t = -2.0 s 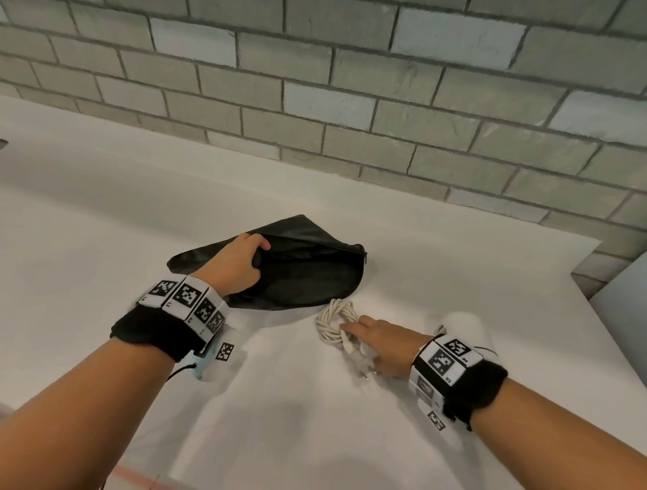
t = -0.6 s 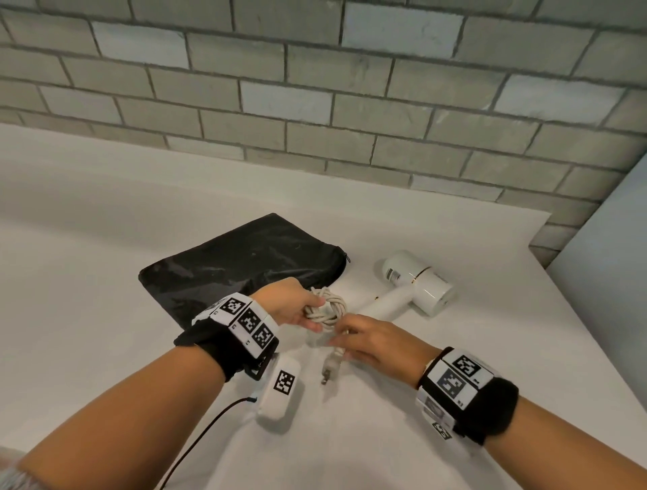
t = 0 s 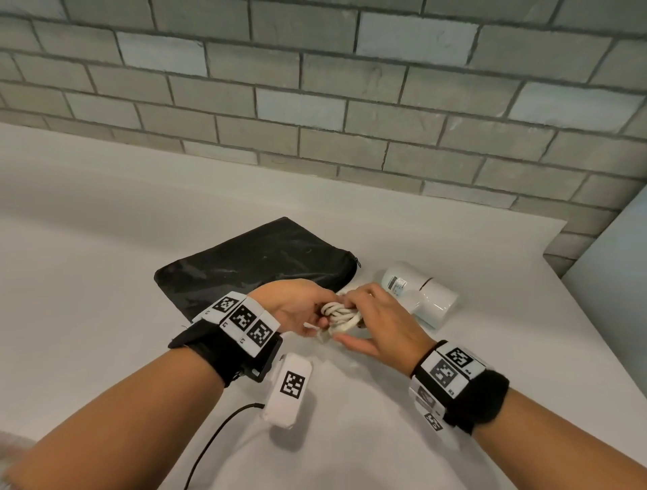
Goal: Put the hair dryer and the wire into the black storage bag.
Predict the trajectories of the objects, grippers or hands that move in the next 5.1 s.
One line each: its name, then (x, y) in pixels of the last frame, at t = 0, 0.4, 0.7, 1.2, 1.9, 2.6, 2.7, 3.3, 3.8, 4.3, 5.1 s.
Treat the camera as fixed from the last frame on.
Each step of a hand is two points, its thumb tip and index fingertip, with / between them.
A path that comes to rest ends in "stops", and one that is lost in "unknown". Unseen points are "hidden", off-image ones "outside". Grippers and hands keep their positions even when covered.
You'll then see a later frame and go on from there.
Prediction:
white hair dryer: (418, 295) (418, 295) (418, 295) (418, 295) (418, 295) (418, 295) (418, 295) (418, 295) (418, 295) (418, 295) (389, 287)
coiled white power cord: (340, 316) (339, 301) (344, 302) (348, 306) (345, 306) (345, 306) (348, 302) (349, 288) (349, 287) (343, 293) (325, 289)
left hand: (345, 305)/(349, 315) (339, 305)/(343, 287) (348, 305)/(354, 294) (354, 305)/(351, 297) (352, 306)/(360, 298) (357, 303)/(363, 297) (356, 294)/(358, 287) (356, 277)/(358, 269) (355, 268)/(357, 270) (347, 265)/(356, 277) (261, 334)/(259, 344)
right hand: (334, 334)/(342, 307) (334, 329)/(339, 313) (346, 303)/(342, 287) (348, 288)/(347, 285) (353, 284)/(344, 284) (353, 284)/(349, 277) (357, 280)/(353, 275) (358, 267)/(357, 261) (357, 272)/(354, 257) (354, 268)/(349, 255) (338, 319)/(325, 279)

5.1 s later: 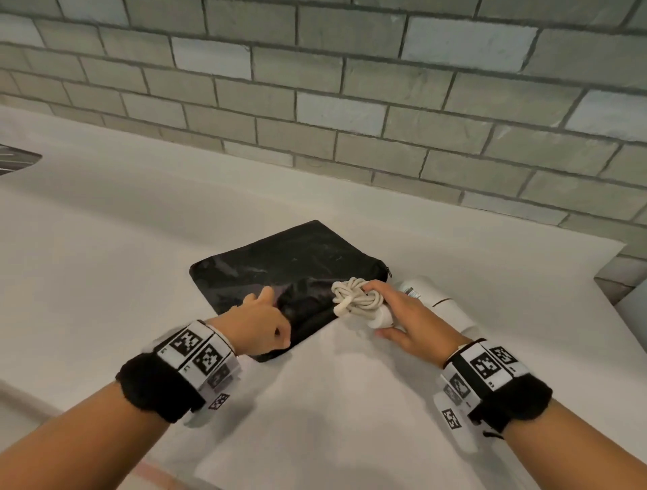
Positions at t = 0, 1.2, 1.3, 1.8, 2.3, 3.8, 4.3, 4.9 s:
black storage bag: (286, 275) (295, 264) (290, 263) (288, 281) (295, 291) (326, 306) (313, 306) (320, 299)
white hair dryer: (427, 303) (301, 287) (300, 282) (324, 302) (347, 321) hidden hidden hidden
coiled white power cord: (355, 298) (283, 277) hidden hidden hidden hidden hidden hidden
left hand: (288, 338)/(285, 347) (251, 292)/(283, 264) (255, 299)/(288, 272) (220, 317)/(255, 297) (239, 339)/(236, 330) (351, 351)/(346, 360) (360, 362)/(338, 361) (294, 341)/(286, 338)
right hand: (367, 330)/(356, 287) (301, 298)/(293, 265) (307, 287)/(303, 271) (296, 311)/(295, 286) (381, 309)/(388, 321) (385, 342)/(391, 346) (374, 345)/(372, 350) (393, 332)/(392, 332)

